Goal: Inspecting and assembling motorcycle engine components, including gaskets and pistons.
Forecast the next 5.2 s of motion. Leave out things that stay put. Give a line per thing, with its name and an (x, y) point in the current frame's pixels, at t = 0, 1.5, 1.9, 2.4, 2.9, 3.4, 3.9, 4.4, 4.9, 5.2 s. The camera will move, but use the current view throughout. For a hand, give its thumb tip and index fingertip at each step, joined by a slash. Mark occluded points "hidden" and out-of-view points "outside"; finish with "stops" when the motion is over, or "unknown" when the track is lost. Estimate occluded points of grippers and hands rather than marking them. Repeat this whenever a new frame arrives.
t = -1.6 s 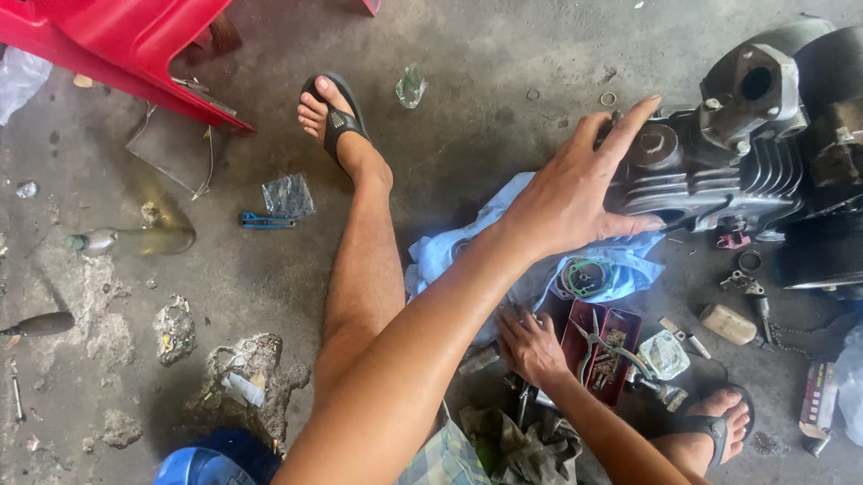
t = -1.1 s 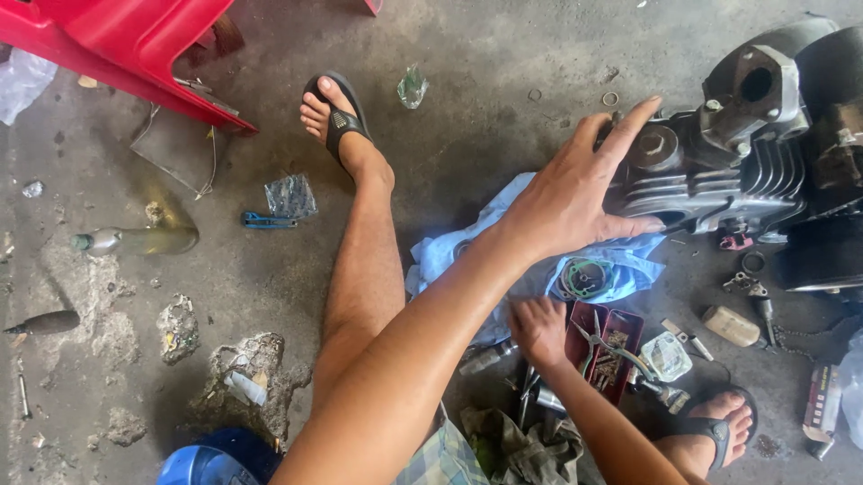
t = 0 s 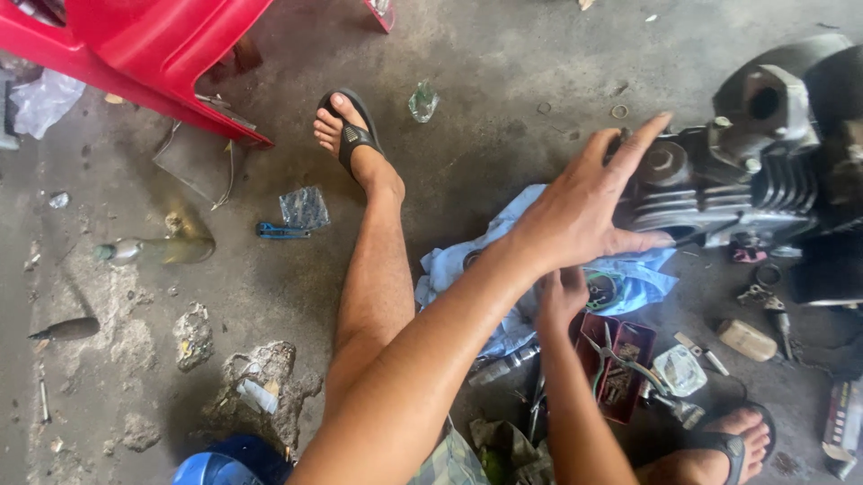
left hand: (668, 255)/(665, 118) (664, 283)/(665, 137) (663, 289)/(668, 139) (662, 285)/(664, 137) (652, 291)/(664, 137) (643, 259)/(672, 151) (642, 267)/(673, 143) (632, 272)/(658, 146) (626, 273)/(656, 142) (631, 279)/(653, 138)
right hand: (549, 263)/(553, 264) (676, 264)/(667, 264) (674, 265)/(659, 254) (679, 268)/(656, 255) (673, 261)/(658, 256) (670, 261)/(654, 258) (669, 250)/(651, 257) (676, 257)/(658, 262) (677, 255)/(660, 259) (671, 257)/(653, 260)

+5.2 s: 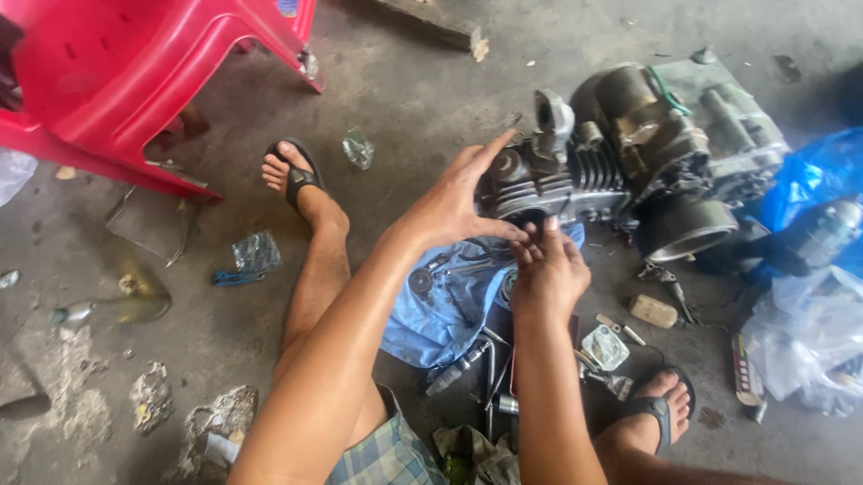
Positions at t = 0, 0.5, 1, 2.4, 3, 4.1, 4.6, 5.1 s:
motorcycle engine: (639, 155) (639, 155) (639, 155) (639, 155) (639, 155) (639, 155) (629, 163) (618, 164)
left hand: (519, 239)/(509, 126) (512, 241)/(487, 122) (505, 238)/(490, 131) (526, 232)/(483, 122) (524, 236)/(485, 126) (527, 235)/(485, 126) (514, 222)/(471, 142) (456, 181)/(492, 169)
right hand: (557, 223)/(548, 230) (550, 222)/(540, 227) (539, 227)/(532, 231) (556, 225)/(545, 227) (553, 224)/(545, 228) (555, 227)/(545, 228) (548, 225)/(533, 235) (659, 57)/(670, 103)

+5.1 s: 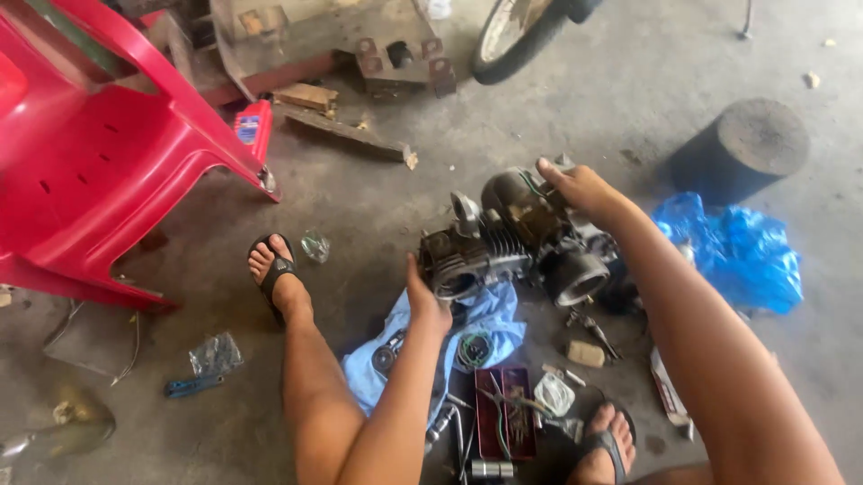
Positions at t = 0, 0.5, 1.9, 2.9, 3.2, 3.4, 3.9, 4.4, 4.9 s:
motorcycle engine: (533, 236) (535, 234) (559, 215) (565, 204) stops
green gasket: (472, 350) (472, 350) (472, 350) (472, 350) (472, 350) (472, 350) (472, 336) (407, 305) (409, 279)
left hand: (410, 256)/(437, 245) (417, 266)/(466, 242) (435, 273)/(480, 240) (344, 221)/(354, 208) (368, 212)/(367, 199) (391, 290)/(392, 265) (398, 286)/(399, 259) (401, 304)/(398, 292) (399, 281)/(398, 267)
right hand: (539, 162)/(555, 190) (507, 182)/(512, 197) (526, 183)/(541, 174) (489, 276)/(478, 268) (466, 336)/(468, 337) (489, 328)/(502, 320) (486, 324)/(492, 320) (438, 295)/(436, 292) (441, 313)/(439, 316)

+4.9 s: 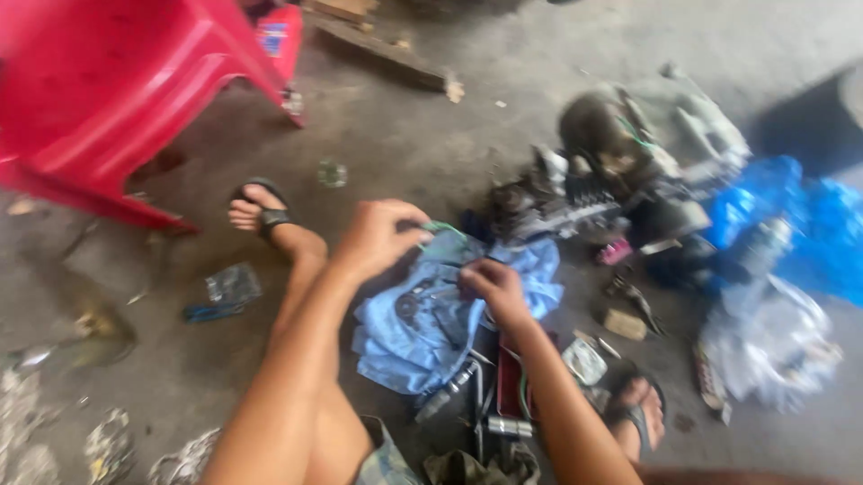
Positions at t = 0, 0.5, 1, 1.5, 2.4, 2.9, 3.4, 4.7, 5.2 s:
green gasket: (442, 240) (471, 243) (496, 265) (476, 247) (476, 254) (472, 264) (475, 267) (499, 226) (501, 225)
left hand: (427, 238)/(427, 222) (447, 232)/(452, 236) (475, 244)/(454, 251) (468, 232)/(444, 224) (465, 239)/(450, 251) (470, 242)/(448, 254) (463, 242)/(465, 235) (478, 218)/(468, 210) (471, 215)/(468, 206)
right hand: (468, 271)/(465, 274) (627, 307)/(647, 339) (621, 299)/(619, 319) (583, 314)/(600, 300) (517, 307)/(523, 301) (527, 260)/(488, 247) (501, 248)/(486, 256) (534, 343)/(539, 339) (446, 407)/(445, 415)

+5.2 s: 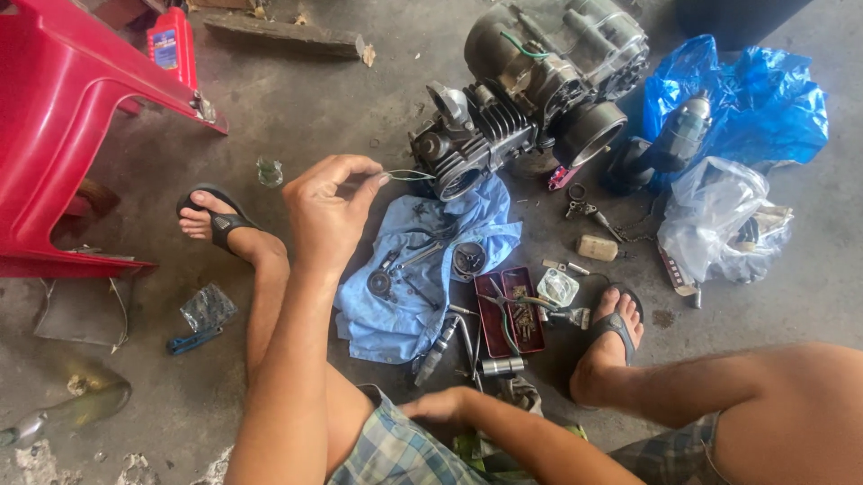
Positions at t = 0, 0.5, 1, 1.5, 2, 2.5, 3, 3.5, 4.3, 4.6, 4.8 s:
green gasket: (407, 175) (399, 172) (370, 201) (378, 214) (414, 251) (479, 294) (472, 275) (438, 265) (434, 268) (410, 261) (415, 242)
crumpled sealant tube: (574, 317) (574, 317) (543, 333) (572, 365) (584, 179) (587, 209) (583, 203) (496, 222) (469, 238) (475, 236) (435, 252)
left hand: (382, 175)/(375, 167) (378, 170)/(376, 156) (373, 179)/(357, 168) (387, 194)/(364, 178) (424, 231)/(416, 211) (476, 276)/(490, 261) (465, 253)/(468, 242) (439, 247)/(438, 224) (425, 252)/(422, 231) (424, 242)/(421, 225) (435, 242)/(430, 222)
right hand: (435, 375)/(438, 383) (572, 295)/(573, 318) (580, 298)/(573, 312) (588, 252)/(604, 252) (591, 156)/(585, 125) (560, 183)/(590, 164) (555, 170)/(572, 153) (546, 176)/(515, 167) (493, 212)/(497, 198) (502, 202)/(506, 189) (516, 182)/(495, 184)

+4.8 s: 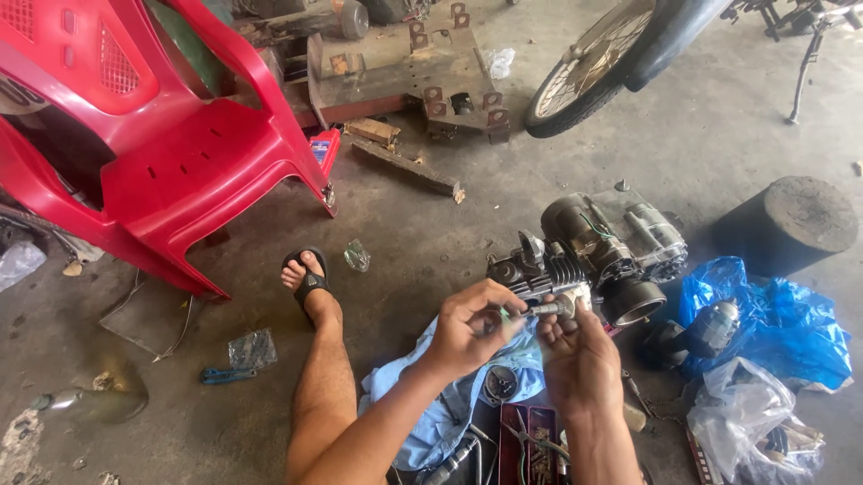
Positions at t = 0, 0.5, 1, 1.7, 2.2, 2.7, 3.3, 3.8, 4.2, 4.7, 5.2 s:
green gasket: (506, 321) (506, 341) (487, 342) (494, 365) (472, 362) (475, 343) (472, 319) (469, 325) stops
crumpled sealant tube: (568, 302) (570, 308) (565, 307) (615, 295) (579, 329) (514, 360) (522, 348) (507, 351) (564, 326) (543, 337) (543, 346)
left hand: (521, 324)/(521, 309) (520, 317)/(526, 302) (517, 315)/(514, 304) (525, 349)/(533, 339) (523, 349)/(528, 340) (511, 318)/(504, 313) (501, 318)/(504, 309) (493, 320)/(496, 305) (494, 324)/(499, 301) (495, 329)/(497, 309) (490, 325)/(491, 307)
right hand: (585, 302)/(567, 299) (587, 306)/(569, 303) (581, 305)/(567, 305) (641, 292)/(621, 283) (582, 323)/(561, 311) (515, 357)/(496, 341) (529, 342)/(510, 321) (512, 348)/(497, 330) (561, 337)/(565, 313) (533, 347)/(546, 330) (532, 354)/(546, 335)

